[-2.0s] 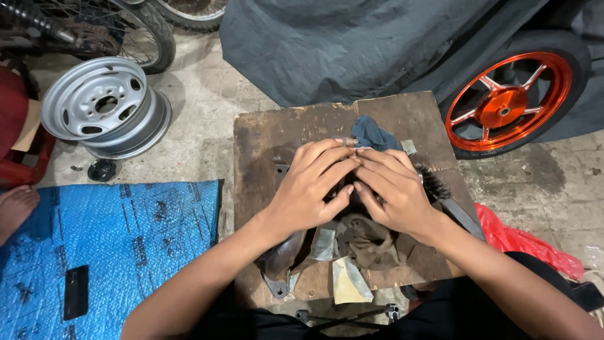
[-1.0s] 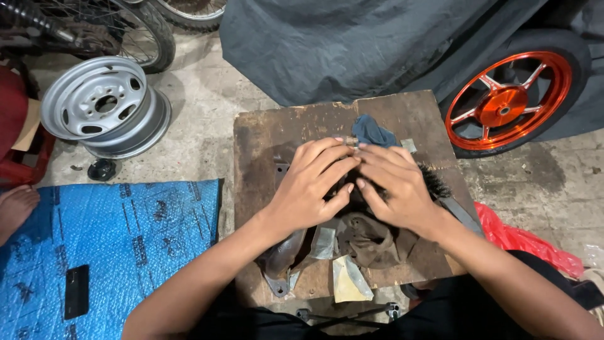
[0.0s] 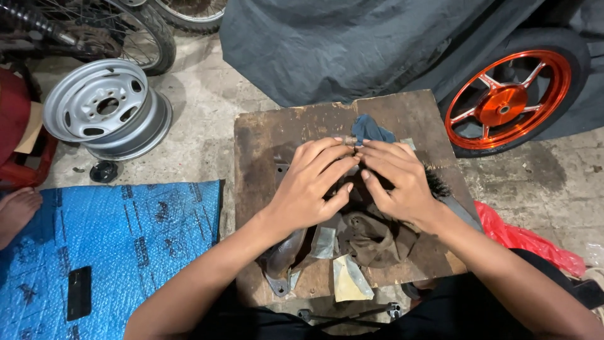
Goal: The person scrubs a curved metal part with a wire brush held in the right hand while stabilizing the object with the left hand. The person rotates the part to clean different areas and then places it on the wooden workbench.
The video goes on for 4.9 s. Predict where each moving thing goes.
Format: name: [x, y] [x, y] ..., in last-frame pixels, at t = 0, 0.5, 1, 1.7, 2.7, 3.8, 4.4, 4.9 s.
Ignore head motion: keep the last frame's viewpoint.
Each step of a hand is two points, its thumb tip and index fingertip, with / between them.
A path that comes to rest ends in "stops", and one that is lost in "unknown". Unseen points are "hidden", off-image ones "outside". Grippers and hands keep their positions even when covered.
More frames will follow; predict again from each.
right hand: [361, 169]/[359, 159] [357, 177]/[355, 169] [361, 175]/[356, 161] [362, 176]/[358, 169] [357, 171]/[354, 164] [361, 172]/[362, 175] [370, 167]/[368, 170] [374, 167]/[373, 172]

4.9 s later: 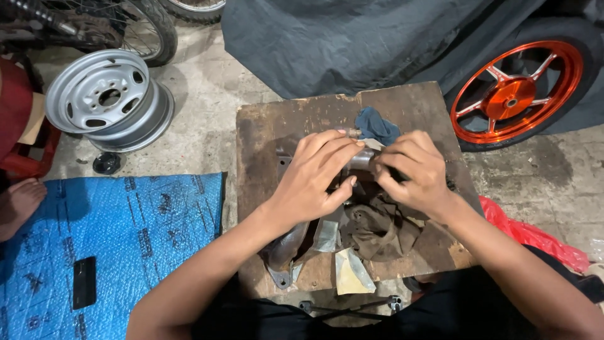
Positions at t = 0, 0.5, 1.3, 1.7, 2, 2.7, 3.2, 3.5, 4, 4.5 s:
right hand: [380, 159]/[378, 164] [380, 157]/[379, 160] [385, 165]/[381, 148] [380, 166]/[376, 141] [376, 166]/[377, 143] [373, 162]/[387, 141] [371, 160]/[382, 146] [380, 166]/[381, 150] [378, 165]/[383, 156] [388, 156]/[389, 156]

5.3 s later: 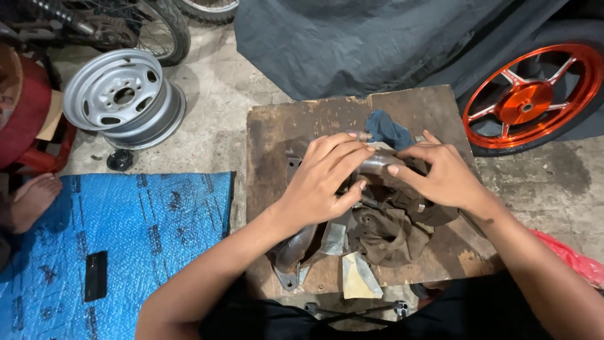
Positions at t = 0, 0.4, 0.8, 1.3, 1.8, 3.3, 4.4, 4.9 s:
right hand: [388, 171]/[395, 160] [386, 187]/[397, 162] [384, 187]/[393, 157] [385, 187]/[391, 154] [384, 187]/[392, 156] [390, 188]/[397, 157] stops

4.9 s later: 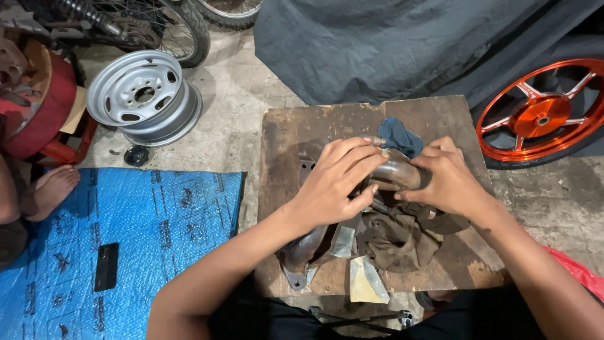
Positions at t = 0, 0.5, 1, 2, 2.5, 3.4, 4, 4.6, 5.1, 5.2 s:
small brown sandpaper piece: hidden hidden hidden [421, 165] [415, 162] [405, 171] [404, 175] [396, 174] stops
right hand: [402, 195]/[411, 169] [401, 195]/[412, 171] [399, 194]/[411, 169] [433, 168]/[414, 169] [418, 162]/[407, 158] [406, 167]/[401, 166] [402, 177]/[403, 174] [397, 189]/[397, 179] [400, 185]/[399, 174] [399, 184]/[399, 173]

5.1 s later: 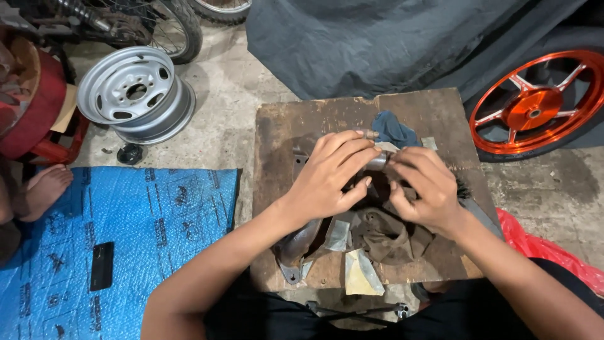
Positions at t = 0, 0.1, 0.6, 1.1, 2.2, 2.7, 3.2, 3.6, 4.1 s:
small brown sandpaper piece: [389, 168] [389, 168] [389, 170] [394, 170] [398, 166] stops
right hand: [392, 177]/[391, 167] [391, 177]/[391, 166] [396, 177]/[389, 171] [403, 169]/[394, 167] [419, 163]/[400, 167] [413, 161]/[400, 161] [404, 159]/[400, 160] [404, 160]/[399, 159] [397, 168]/[396, 161]

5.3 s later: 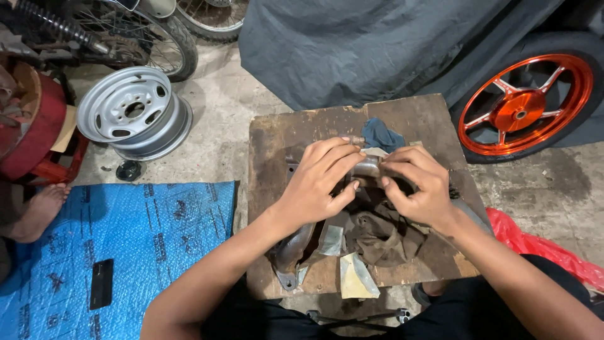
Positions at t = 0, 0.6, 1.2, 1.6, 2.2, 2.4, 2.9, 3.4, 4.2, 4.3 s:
brown rag: [385, 237] [385, 237] [385, 237] [385, 237] [385, 237] [385, 237] [385, 237] [396, 238] [379, 230] [376, 229]
small brown sandpaper piece: [382, 169] [384, 167] [392, 162] [398, 160] [406, 168] [404, 167] [406, 169] [403, 166] [386, 203] hidden
left hand: [360, 182]/[364, 157] [359, 181]/[364, 158] [358, 182]/[363, 158] [357, 183]/[364, 159] [358, 182]/[363, 156] [358, 181]/[363, 156] [358, 182]/[364, 156] [372, 236]/[371, 225] [365, 201]/[371, 201] [365, 199]/[372, 204]
right hand: [381, 174]/[381, 168] [385, 165]/[384, 166] [392, 161]/[391, 158] [401, 161]/[397, 153] [407, 168]/[405, 160] [406, 167]/[403, 163] [410, 170]/[406, 167] [412, 166]/[410, 158] [391, 208]/[391, 214] [380, 219]/[381, 221]

